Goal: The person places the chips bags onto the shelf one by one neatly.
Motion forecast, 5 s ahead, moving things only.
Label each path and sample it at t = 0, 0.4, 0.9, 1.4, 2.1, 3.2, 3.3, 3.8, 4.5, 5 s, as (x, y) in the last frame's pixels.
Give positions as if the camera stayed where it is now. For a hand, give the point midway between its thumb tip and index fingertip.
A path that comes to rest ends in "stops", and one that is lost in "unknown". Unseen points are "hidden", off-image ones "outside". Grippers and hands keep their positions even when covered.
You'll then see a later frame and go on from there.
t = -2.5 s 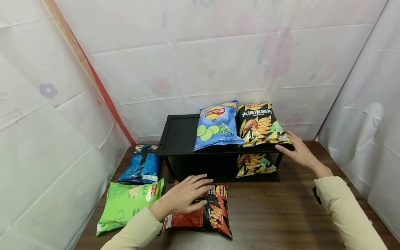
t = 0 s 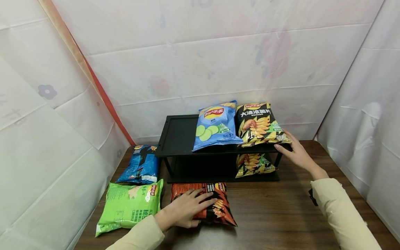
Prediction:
red and black chips bag: (200, 203) (201, 202) (203, 205) (203, 202) (201, 195) (197, 187) stops
left hand: (204, 212) (205, 208) (207, 202) (206, 193) (203, 185) (196, 175) (196, 177) stops

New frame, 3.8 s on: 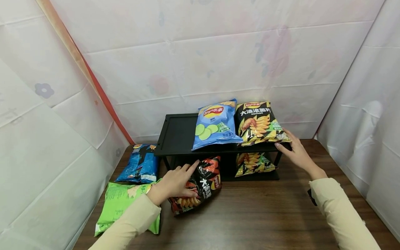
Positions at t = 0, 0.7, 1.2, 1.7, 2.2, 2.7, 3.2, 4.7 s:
red and black chips bag: (196, 186) (195, 185) (195, 185) (198, 187) (200, 186) (200, 180) (197, 166) (170, 132)
left hand: (193, 178) (190, 177) (193, 178) (197, 182) (195, 181) (190, 171) (180, 157) (150, 123)

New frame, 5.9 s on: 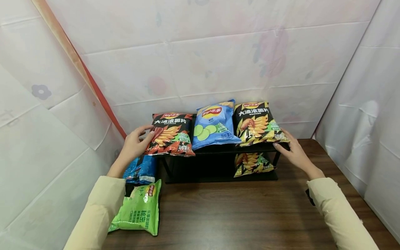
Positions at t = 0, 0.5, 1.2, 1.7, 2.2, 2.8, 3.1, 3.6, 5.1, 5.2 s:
green chips bag: (132, 208) (132, 208) (132, 208) (132, 208) (132, 208) (132, 208) (131, 209) (132, 209) (137, 195) (138, 193)
left hand: (148, 129) (157, 141) (159, 133) (154, 134) (139, 140) (148, 175) (151, 187) (151, 189) (154, 178) (154, 176)

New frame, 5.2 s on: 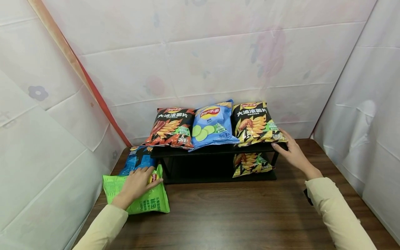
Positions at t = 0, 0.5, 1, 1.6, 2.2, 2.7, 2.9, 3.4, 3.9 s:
left hand: (152, 176) (152, 170) (153, 170) (156, 174) (157, 173) (157, 171) (159, 171) (159, 175) (161, 175)

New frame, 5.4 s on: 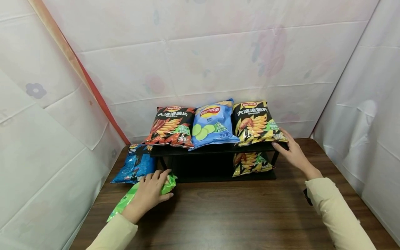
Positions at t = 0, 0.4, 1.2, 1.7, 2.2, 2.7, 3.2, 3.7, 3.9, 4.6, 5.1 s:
green chips bag: (142, 197) (149, 199) (154, 210) (155, 209) (156, 208) (157, 208) (158, 209) (161, 206) (163, 205) (167, 202) (166, 202)
left hand: (167, 183) (168, 192) (163, 193) (161, 188) (157, 184) (159, 185) (161, 186) (164, 184) (165, 183) (166, 177) (162, 183)

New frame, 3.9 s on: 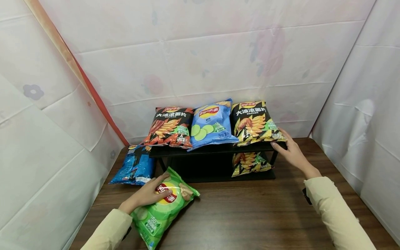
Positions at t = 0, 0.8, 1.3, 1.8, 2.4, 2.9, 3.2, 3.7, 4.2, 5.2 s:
green chips bag: (162, 206) (167, 202) (165, 202) (166, 203) (169, 201) (177, 193) (183, 189) (196, 182) (204, 177) (210, 172)
left hand: (164, 183) (165, 178) (161, 183) (163, 186) (166, 183) (173, 176) (180, 171) (191, 164) (197, 158) (199, 162)

